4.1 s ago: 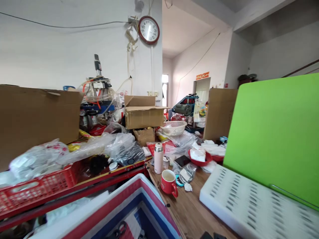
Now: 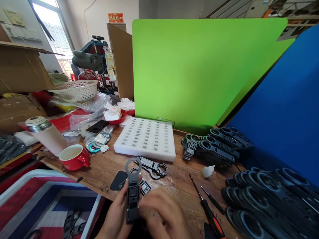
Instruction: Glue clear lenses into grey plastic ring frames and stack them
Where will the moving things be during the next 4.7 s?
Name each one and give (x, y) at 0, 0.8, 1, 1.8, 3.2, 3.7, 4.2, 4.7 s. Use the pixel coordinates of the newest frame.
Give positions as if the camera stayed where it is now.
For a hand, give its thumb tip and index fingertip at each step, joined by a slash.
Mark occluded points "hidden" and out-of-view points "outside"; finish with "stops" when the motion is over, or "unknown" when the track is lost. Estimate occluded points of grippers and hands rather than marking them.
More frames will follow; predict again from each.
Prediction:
grey plastic ring frame: (133, 189) (143, 192) (130, 186) (120, 178) stops
grey plastic ring frame: (143, 185) (143, 185) (141, 186) (137, 190) (131, 183) stops
grey plastic ring frame: (152, 165) (152, 165) (152, 165) (152, 165) (156, 168) (145, 197) (144, 189) (137, 185)
left hand: (132, 183)/(139, 177) (138, 202)/(145, 192) (128, 199)/(127, 182) (139, 190)/(146, 186) (132, 188)/(130, 176) (145, 183)/(158, 193) (144, 186)/(150, 183) (139, 178)/(146, 180)
right hand: (146, 217)/(138, 200) (148, 200)/(143, 205) (148, 193)/(145, 187) (144, 198)/(142, 186) (161, 174)/(158, 167) (157, 199)/(146, 184) (150, 197)/(148, 193) (147, 213)/(145, 213)

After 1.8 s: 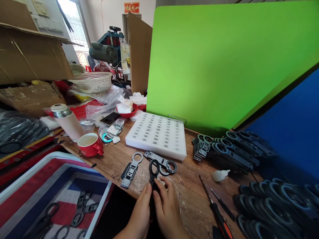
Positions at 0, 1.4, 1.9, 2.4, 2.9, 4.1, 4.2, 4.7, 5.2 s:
grey plastic ring frame: (153, 184) (143, 176) stops
grey plastic ring frame: (160, 161) (167, 165) (158, 191) (159, 184) (153, 180) (159, 175) stops
grey plastic ring frame: (159, 166) (159, 166) (159, 166) (159, 166) (159, 166) (166, 200) (159, 195) (166, 189) (161, 189)
left hand: (151, 184)/(156, 181) (143, 181)/(141, 169) (157, 178)/(169, 190) (158, 181)/(162, 179) (153, 173)/(158, 175) (162, 182)/(173, 184) (158, 183)/(166, 182) (167, 188)/(173, 187) (163, 183)/(169, 185)
right hand: (156, 192)/(154, 180) (171, 171)/(168, 164) (169, 195)/(159, 179) (162, 192)/(160, 188) (162, 208)/(159, 207) (172, 202)/(164, 186) (172, 205)/(158, 189) (167, 200)/(166, 197) (170, 215)/(168, 211)

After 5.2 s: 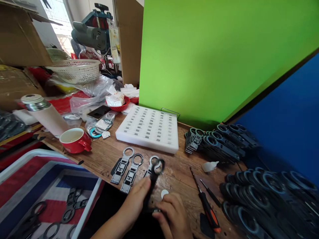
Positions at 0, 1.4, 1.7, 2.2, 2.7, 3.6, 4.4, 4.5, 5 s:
grey plastic ring frame: (122, 166) (122, 166) (122, 166) (122, 166) (122, 166) (122, 166) (134, 166) (134, 166) (145, 163)
grey plastic ring frame: (132, 173) (132, 173) (132, 173) (136, 168) (134, 168) (158, 167) stops
grey plastic ring frame: (150, 171) (158, 177) (159, 178) (158, 180) stops
grey plastic ring frame: (151, 184) (163, 199) (162, 199) (158, 199) stops
left hand: (153, 178)/(160, 179) (159, 194)/(162, 191) (155, 203)/(160, 189) (135, 185)/(136, 174) (133, 178)/(135, 166) (153, 167)/(155, 160) (131, 166)/(136, 162) (132, 166)/(136, 161) (145, 161)/(146, 159)
right hand: (159, 209)/(157, 206) (171, 175)/(169, 169) (172, 173)/(169, 172) (175, 178)/(172, 171) (174, 176)/(171, 173) (178, 173)/(175, 169) (177, 173)/(174, 170) (177, 173)/(174, 170) (177, 172)/(173, 167)

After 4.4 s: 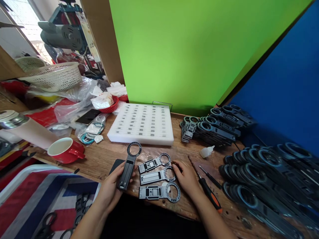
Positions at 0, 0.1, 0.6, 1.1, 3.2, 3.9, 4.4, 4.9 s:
grey plastic ring frame: (129, 166) (129, 166) (141, 161) (153, 152) (156, 153) stops
left hand: (125, 166)/(131, 162) (126, 167)/(131, 161) (139, 159)/(141, 156) (151, 149)/(153, 148) unknown
right hand: (175, 164)/(171, 162) (175, 164)/(171, 162) (174, 163)/(171, 159) (170, 165)/(167, 163) (174, 161)/(170, 158) (172, 158)/(170, 156) (218, 157)/(210, 153) (206, 147)/(203, 150)

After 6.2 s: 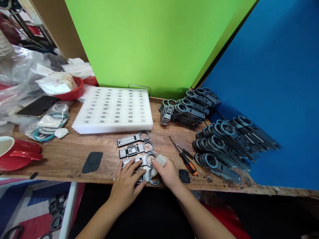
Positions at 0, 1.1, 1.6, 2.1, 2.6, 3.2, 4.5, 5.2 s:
grey plastic ring frame: (143, 176) (131, 181) (134, 182) (129, 175) (127, 175) (122, 176) stops
small white glue bottle: (159, 164) (183, 133) stops
small black screwdriver: hidden hidden hidden (182, 150) (167, 163) (144, 176) (144, 179) (144, 176)
left hand: (143, 179)/(146, 171) (134, 167)/(143, 168) (138, 169)/(141, 169) (136, 164)/(135, 163) (136, 166)/(132, 160) (130, 168)/(130, 160) (131, 170)/(132, 167) (130, 168)/(132, 165)
right hand: (152, 161)/(155, 164) (182, 134)/(183, 131) (185, 134)/(182, 131) (188, 150)/(187, 153) (170, 163)/(167, 161) (148, 179)/(142, 173) (145, 182)/(140, 175) (138, 176)/(134, 171)

